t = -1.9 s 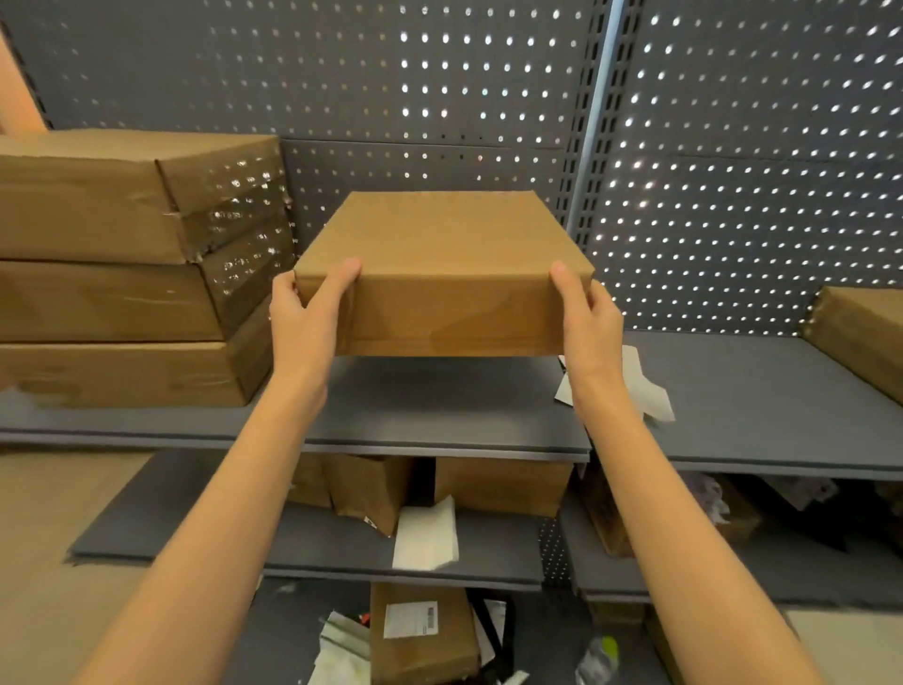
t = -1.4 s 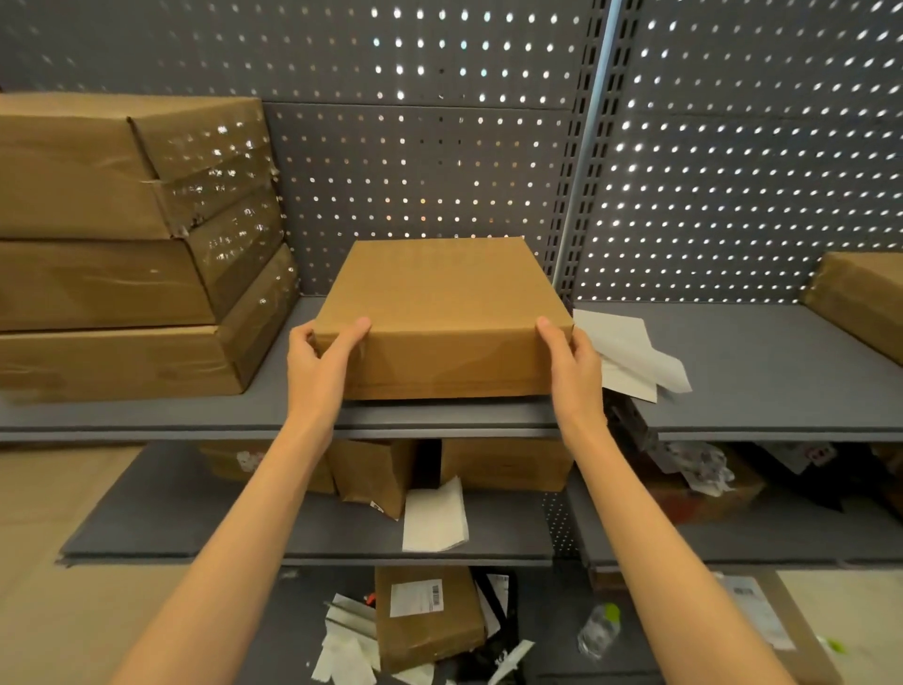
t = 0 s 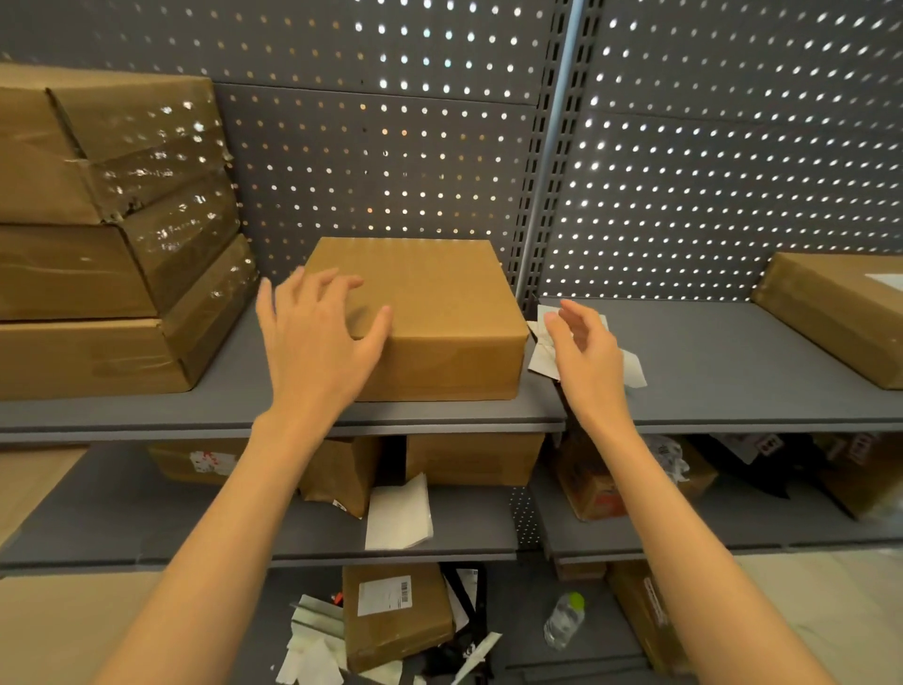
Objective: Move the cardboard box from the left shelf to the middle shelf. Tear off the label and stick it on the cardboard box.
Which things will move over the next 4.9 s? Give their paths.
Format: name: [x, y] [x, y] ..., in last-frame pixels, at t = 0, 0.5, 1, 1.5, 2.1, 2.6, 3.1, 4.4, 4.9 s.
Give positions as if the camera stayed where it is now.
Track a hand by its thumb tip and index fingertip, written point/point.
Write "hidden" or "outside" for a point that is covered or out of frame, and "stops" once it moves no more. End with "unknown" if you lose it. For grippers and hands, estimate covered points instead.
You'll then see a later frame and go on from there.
white printed shipping label: hidden hidden hidden [659, 255] [667, 239] [630, 238] [627, 243] [608, 232] [623, 246]
white strip of labels on backing paper: [600, 350] [600, 350] [591, 338] [605, 291] [626, 278] [629, 278] [627, 281] [604, 285] [613, 293]
left hand: [385, 304]/[359, 280] [490, 311]/[471, 300] [545, 302]/[530, 295] [590, 273]/[569, 221] [605, 226]/[601, 238] [594, 224]/[599, 234] [599, 223]/[608, 232] [550, 225]/[547, 251] [540, 236]/[535, 259]
right hand: [552, 312]/[561, 294] [592, 352]/[598, 323] [609, 331]/[600, 315] [644, 246]/[639, 229] [668, 209]/[666, 191] [624, 224]/[617, 217] [611, 240]/[603, 222] [645, 246]/[643, 242] [685, 242]/[683, 239]

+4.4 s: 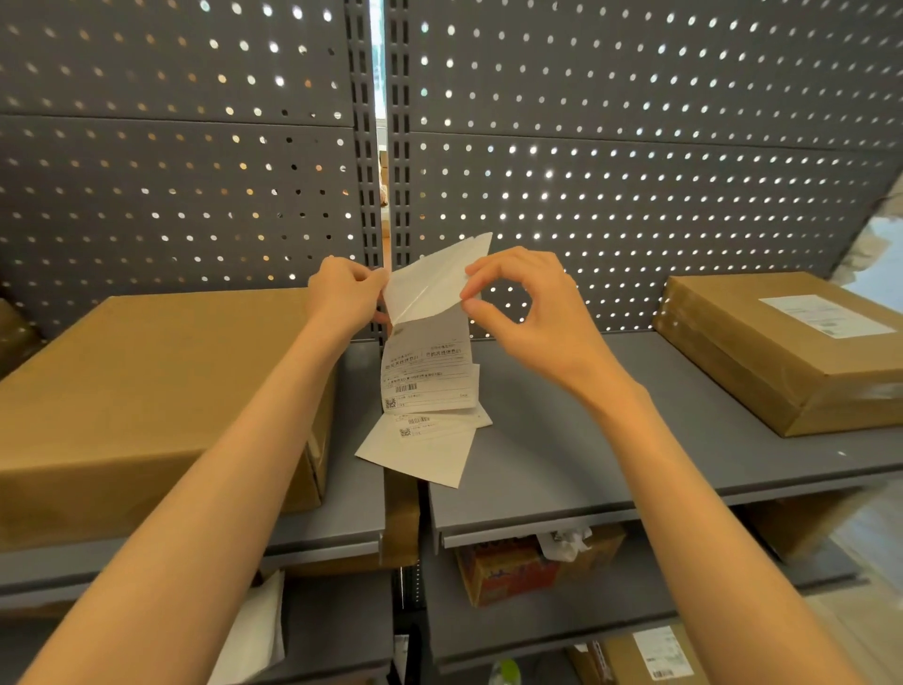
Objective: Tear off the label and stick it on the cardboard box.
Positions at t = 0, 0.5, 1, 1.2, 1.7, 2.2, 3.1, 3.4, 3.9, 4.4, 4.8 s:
white printed shipping label: [437, 280] [459, 296] [507, 307] [517, 311] [541, 320] [545, 365] [384, 360] [302, 320] [175, 273] [187, 307] [195, 335]
left hand: [384, 269]/[385, 300] [376, 282]/[376, 309] [373, 287]/[371, 314] [373, 287]/[370, 311] [372, 288]/[370, 312] [406, 259]/[397, 275] [366, 302]/[369, 307] [236, 272]/[251, 272] [85, 245]/[85, 231] [126, 295]/[130, 287] [140, 320]/[133, 313]
right hand: [464, 301]/[459, 297] [509, 296]/[504, 293] [549, 300]/[546, 296] [561, 298]/[563, 296] [590, 288]/[587, 287] [569, 294]/[563, 292] [411, 319]/[396, 243] [360, 307]/[375, 292] [242, 256]/[244, 260] [238, 281]/[236, 283] [246, 308]/[251, 313]

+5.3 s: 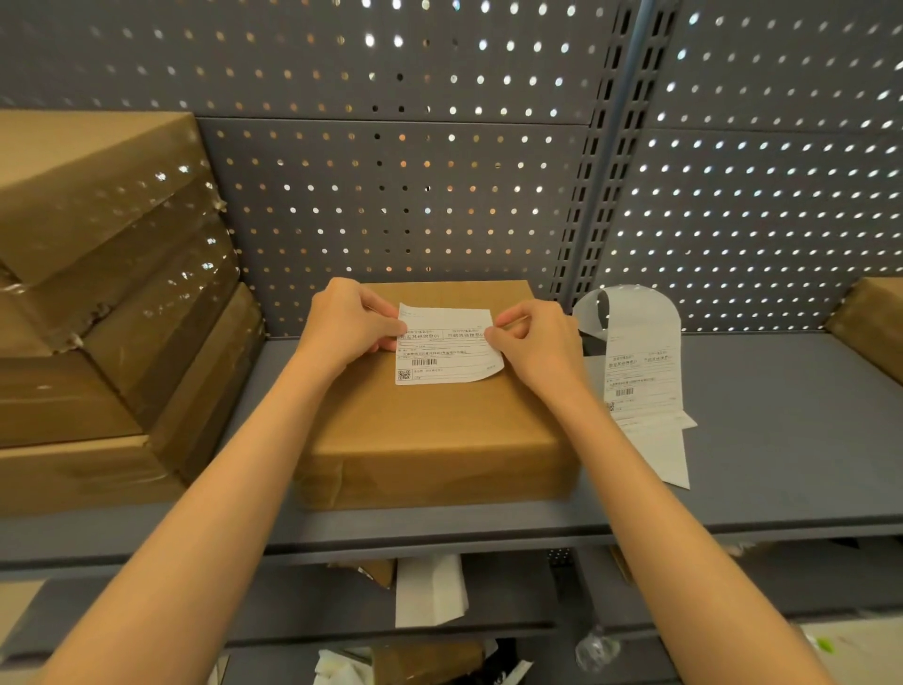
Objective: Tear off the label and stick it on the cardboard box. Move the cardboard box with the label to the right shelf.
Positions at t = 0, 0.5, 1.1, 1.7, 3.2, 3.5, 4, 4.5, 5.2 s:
left hand: [402, 329]/[401, 325] [401, 330]/[407, 325] [401, 323]/[365, 304] [435, 341]/[438, 312] [436, 384]/[442, 341] [428, 397]/[428, 345] [378, 397]/[378, 343] [338, 381]/[312, 350] [322, 386]/[303, 351]
right hand: [486, 327]/[491, 326] [487, 327]/[492, 329] [488, 326]/[493, 330] [437, 335]/[434, 313] [439, 385]/[434, 347] [452, 390]/[450, 353] [500, 390]/[496, 353] [532, 382]/[564, 346] [533, 384]/[561, 351]

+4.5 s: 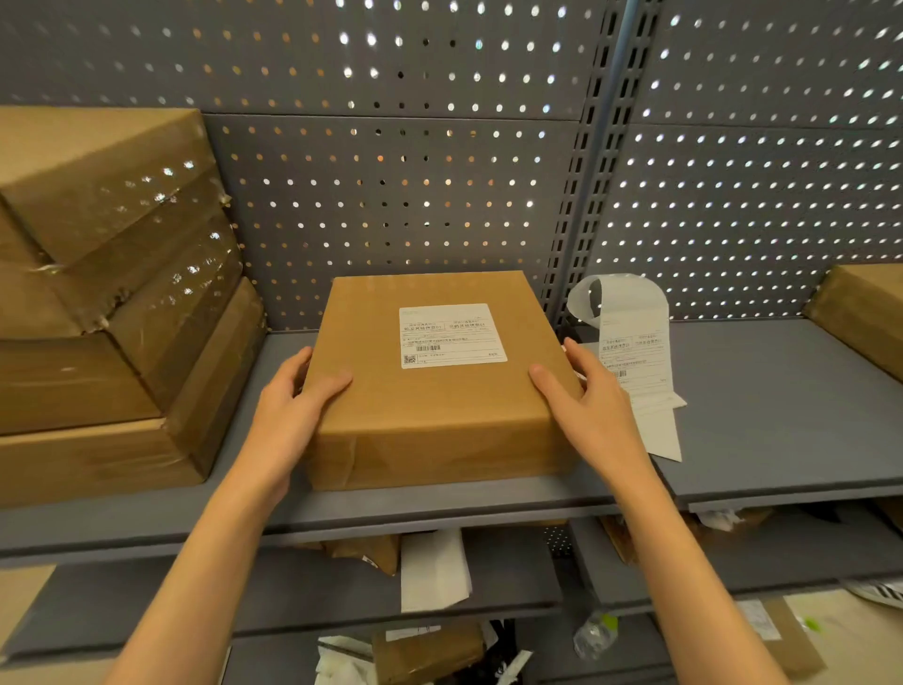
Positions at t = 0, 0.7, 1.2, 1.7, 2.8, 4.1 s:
brown cardboard box: [440, 379] [434, 371] [436, 327] [538, 311] outside outside
white printed shipping label: [451, 335] [446, 327] [453, 278] [573, 258] outside outside
left hand: [347, 365]/[319, 338] [333, 368]/[312, 337] [317, 333]/[302, 284] [425, 313]/[426, 262] outside outside
right hand: [533, 362]/[561, 329] [534, 363]/[558, 334] [551, 333]/[582, 293] [687, 338]/[719, 289] outside outside

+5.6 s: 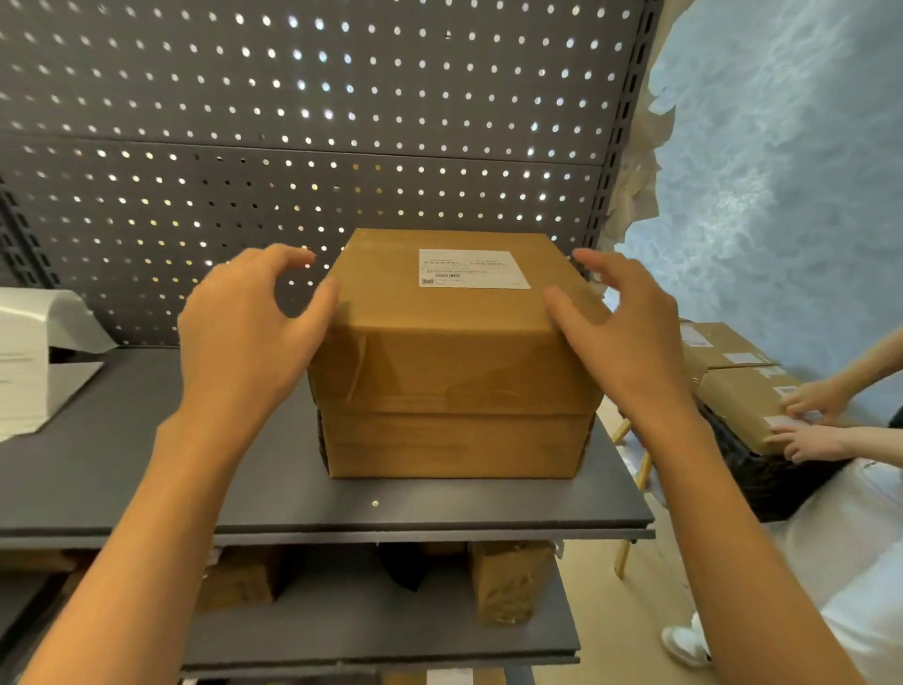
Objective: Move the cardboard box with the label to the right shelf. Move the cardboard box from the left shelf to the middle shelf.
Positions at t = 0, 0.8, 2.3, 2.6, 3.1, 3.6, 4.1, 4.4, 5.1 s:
left hand: [334, 273]/[312, 250] outside outside outside outside outside outside outside outside
right hand: [552, 283]/[574, 239] outside outside outside outside outside outside outside outside

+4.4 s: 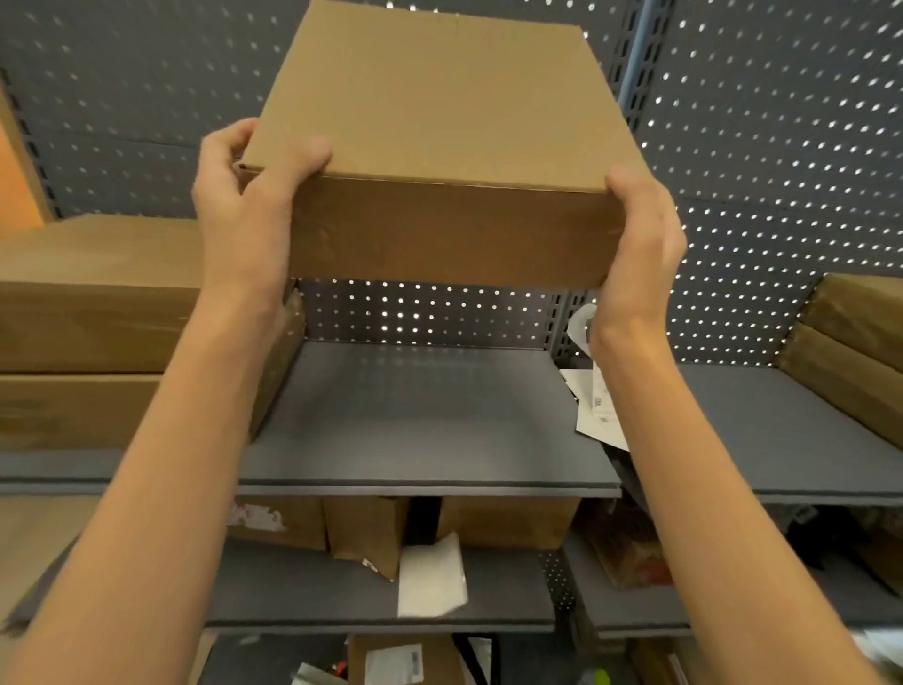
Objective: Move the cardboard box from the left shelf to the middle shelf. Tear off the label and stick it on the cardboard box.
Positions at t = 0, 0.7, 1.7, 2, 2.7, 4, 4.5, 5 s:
brown cardboard box: [444, 155] [489, 323] [478, 371] stops
white strip of labels on backing paper: [593, 381] [593, 381] [593, 381] [593, 381] [593, 381] [593, 381] [593, 381] [612, 366]
left hand: [321, 133]/[277, 119] [421, 317]/[374, 298] [406, 367]/[374, 350] [406, 365]/[375, 348] [412, 348]/[386, 321] [587, 329]/[570, 324] [633, 326]/[612, 315] [623, 335]/[601, 309]
right hand: [613, 169]/[595, 168] [611, 332]/[603, 322] [577, 383]/[581, 369] [577, 381]/[580, 369] [593, 368]/[601, 355] [675, 366]/[674, 350] [670, 353]/[663, 334] [655, 361]/[643, 332]

